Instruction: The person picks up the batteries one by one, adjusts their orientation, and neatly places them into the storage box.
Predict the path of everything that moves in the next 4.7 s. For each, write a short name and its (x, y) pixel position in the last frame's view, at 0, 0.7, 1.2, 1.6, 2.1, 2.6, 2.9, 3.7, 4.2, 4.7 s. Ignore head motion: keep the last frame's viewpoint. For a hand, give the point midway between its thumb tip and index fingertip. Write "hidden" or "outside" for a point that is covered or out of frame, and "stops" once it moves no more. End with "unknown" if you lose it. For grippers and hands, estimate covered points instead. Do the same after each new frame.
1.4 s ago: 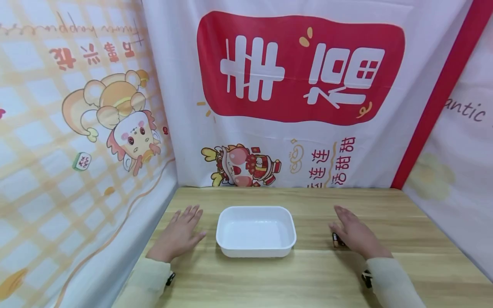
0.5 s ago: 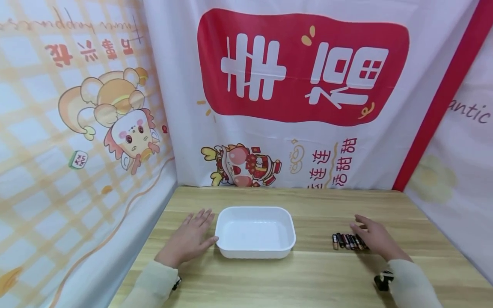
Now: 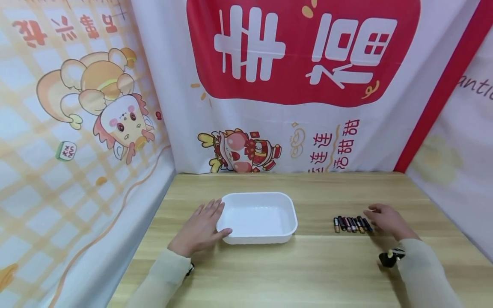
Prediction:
blue and black battery: (368, 225) (368, 225) (367, 227) (368, 226) (368, 226) (367, 225) (366, 222) (357, 211) (339, 204) (328, 203)
right hand: (362, 210) (363, 217) (360, 219) (362, 223) (363, 222) (361, 221) (359, 219) (353, 207) (334, 201) (324, 199)

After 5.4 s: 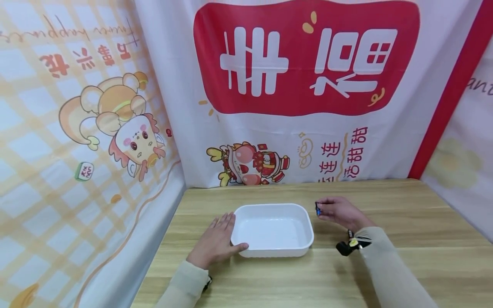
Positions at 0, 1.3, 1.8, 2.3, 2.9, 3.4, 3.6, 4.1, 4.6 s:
blue and black battery: (317, 209) (290, 212) (281, 214) (270, 216) (253, 224) (248, 228) (246, 229) (245, 234) (244, 234)
right hand: (312, 205) (287, 208) (277, 210) (265, 211) (249, 219) (244, 224) (242, 225) stops

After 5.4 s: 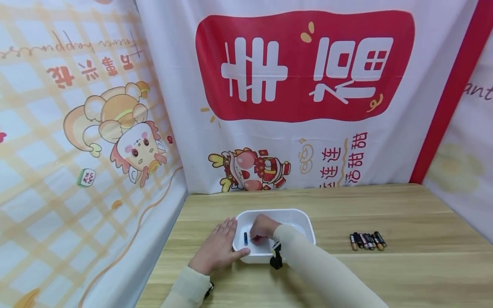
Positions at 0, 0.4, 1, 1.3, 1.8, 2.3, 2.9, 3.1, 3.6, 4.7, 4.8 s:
right hand: (247, 237) (248, 232) (259, 226) (266, 221) (281, 218) (301, 216) (320, 218) (326, 219) (343, 221) (381, 228) (382, 231)

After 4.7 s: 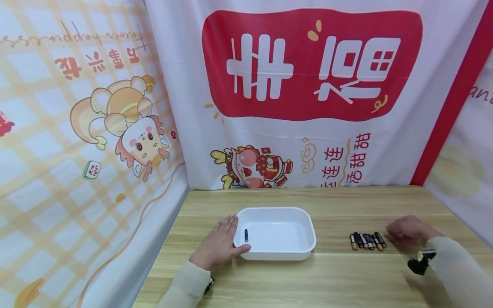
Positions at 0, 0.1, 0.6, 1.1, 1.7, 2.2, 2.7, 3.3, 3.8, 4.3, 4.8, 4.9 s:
black battery with silver markings: (381, 240) (381, 240) (381, 240) (381, 239) (379, 238) (381, 239) (382, 239) (380, 235) (374, 230) (367, 225) (357, 223) (354, 223)
right hand: (382, 229) (383, 232) (377, 235) (375, 238) (374, 235) (377, 234) (378, 235) (375, 233) (369, 229) (362, 225) (351, 221) (349, 220)

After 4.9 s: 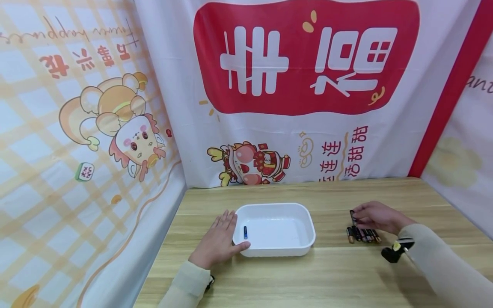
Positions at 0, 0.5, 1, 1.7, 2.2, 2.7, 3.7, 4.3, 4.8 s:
black battery with silver markings: (354, 217) (342, 214) (333, 213) (319, 212) (307, 213) (297, 216) (280, 221) (271, 225) (266, 225)
right hand: (348, 215) (337, 211) (328, 210) (314, 209) (302, 210) (292, 212) (275, 218) (266, 222) (262, 223)

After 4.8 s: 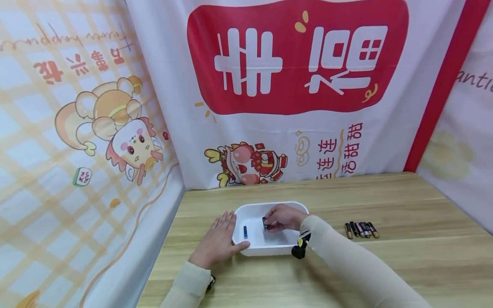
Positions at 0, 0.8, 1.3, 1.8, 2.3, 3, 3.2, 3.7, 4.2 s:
black battery with silver markings: (265, 223) (255, 227) (250, 229) (249, 230) stops
right hand: (261, 222) (251, 225) (246, 227) (245, 229) (246, 229) (246, 229) (249, 227) (258, 224) (277, 215)

